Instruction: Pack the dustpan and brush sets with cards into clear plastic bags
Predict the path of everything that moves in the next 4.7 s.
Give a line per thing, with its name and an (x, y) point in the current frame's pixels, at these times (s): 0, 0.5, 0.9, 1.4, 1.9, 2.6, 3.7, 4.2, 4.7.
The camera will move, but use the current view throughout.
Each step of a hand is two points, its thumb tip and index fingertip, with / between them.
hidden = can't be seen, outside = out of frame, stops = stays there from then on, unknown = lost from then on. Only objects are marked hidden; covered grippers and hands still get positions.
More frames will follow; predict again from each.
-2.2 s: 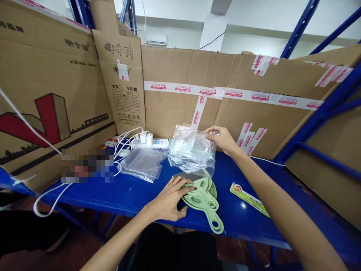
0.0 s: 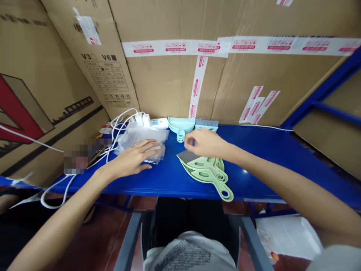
green hand brush: (199, 163) (199, 163) (201, 161) (198, 157) (246, 151) (207, 167) (176, 119) (174, 115) (207, 119)
green dustpan: (199, 169) (199, 169) (199, 169) (199, 166) (199, 153) (167, 141) (170, 123) (168, 121) (183, 121)
green hand brush: (204, 175) (204, 175) (204, 175) (204, 175) (204, 175) (206, 175) (176, 121) (174, 118) (207, 121)
green dustpan: (210, 172) (210, 172) (210, 172) (210, 172) (210, 172) (205, 180) (176, 128) (176, 124) (185, 124)
left hand: (151, 165)/(163, 151) (158, 166)/(169, 159) (197, 195)/(206, 193) (189, 175)/(196, 170) (186, 163)/(191, 163) (148, 158)/(149, 160) (172, 128)/(176, 129) (183, 132)/(179, 131) (192, 140)/(193, 132)
right hand: (186, 146)/(187, 148) (221, 201)/(215, 182) (208, 174)/(207, 164) (201, 171)/(200, 168) (246, 168)/(239, 163) (221, 187)/(215, 184) (179, 125)/(178, 123) (179, 125)/(178, 121) (207, 124)/(211, 123)

